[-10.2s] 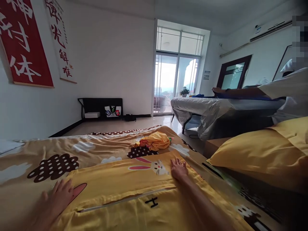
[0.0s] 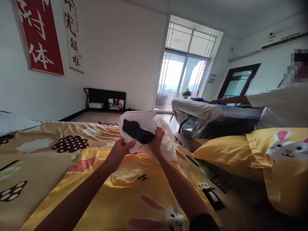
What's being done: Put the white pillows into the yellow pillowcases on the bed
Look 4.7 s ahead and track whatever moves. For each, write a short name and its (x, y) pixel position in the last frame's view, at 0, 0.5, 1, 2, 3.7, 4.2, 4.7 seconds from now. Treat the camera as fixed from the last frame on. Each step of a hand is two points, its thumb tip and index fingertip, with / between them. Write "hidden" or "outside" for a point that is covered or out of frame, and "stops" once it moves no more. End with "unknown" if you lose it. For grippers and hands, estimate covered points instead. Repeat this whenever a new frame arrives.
white pillow with navy side band: (150, 135) (173, 120) (177, 168) (164, 164) (154, 163) (160, 164) (164, 163)
yellow rabbit-print pillowcase: (132, 189) (130, 183) (109, 176) (99, 179) hidden (97, 179) (106, 183)
left hand: (136, 141)/(136, 139) (138, 191)/(141, 180) (115, 188)/(117, 193) (115, 153)/(113, 157) unknown
right hand: (151, 134)/(152, 132) (175, 106)/(174, 103) (138, 164)/(130, 155) (129, 158)/(124, 159) (121, 176)/(114, 171) (135, 161)/(130, 159) (136, 151)/(135, 153)

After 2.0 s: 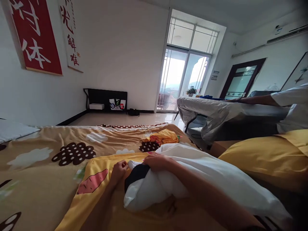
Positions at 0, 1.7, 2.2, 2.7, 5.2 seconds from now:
white pillow with navy side band: (197, 181) (190, 183) (197, 182) (196, 178) (197, 185)
yellow rabbit-print pillowcase: (113, 202) hidden (114, 209) (126, 211) (119, 197)
right hand: (149, 171)/(142, 172) (147, 203)/(137, 195) (159, 178)/(152, 174) (155, 162)/(154, 163) (164, 206)/(152, 196)

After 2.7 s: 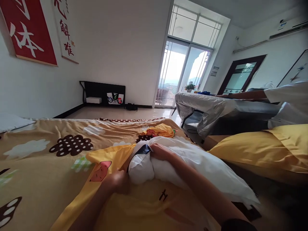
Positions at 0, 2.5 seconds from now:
white pillow with navy side band: (188, 167) (188, 173)
yellow rabbit-print pillowcase: (123, 196) (114, 183)
left hand: (126, 188)/(127, 187) (137, 185)/(136, 170)
right hand: (151, 153)/(150, 154) (157, 191)/(146, 182)

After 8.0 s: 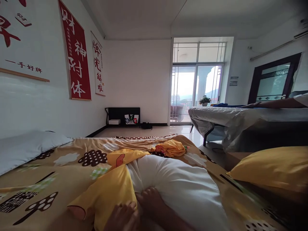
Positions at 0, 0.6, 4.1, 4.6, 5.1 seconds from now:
white pillow with navy side band: (176, 189) (174, 196) (169, 195) (173, 175) (175, 188)
yellow rabbit-print pillowcase: (111, 191) (111, 195) (120, 200) (107, 155) (107, 161)
left hand: (130, 215)/(134, 212) (142, 230)/(137, 224) (116, 187)/(112, 190) (104, 181)/(105, 180) (144, 158)/(138, 149)
right hand: (139, 202)/(139, 201) (155, 205)/(143, 187) (159, 168)/(161, 166) (171, 163)/(169, 150) (178, 212)/(171, 188)

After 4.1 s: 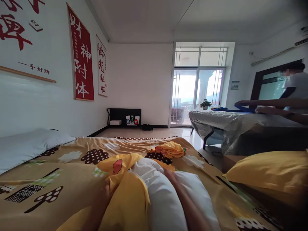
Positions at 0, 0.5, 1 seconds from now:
white pillow with navy side band: (166, 192) (169, 170) (171, 183)
yellow rabbit-print pillowcase: (120, 196) (110, 153) (112, 157)
left hand: (117, 184)/(113, 186) (106, 177)/(107, 176) (144, 156)/(139, 148)
right hand: (158, 167)/(160, 165) (168, 160)/(167, 149) (173, 204)/(168, 183)

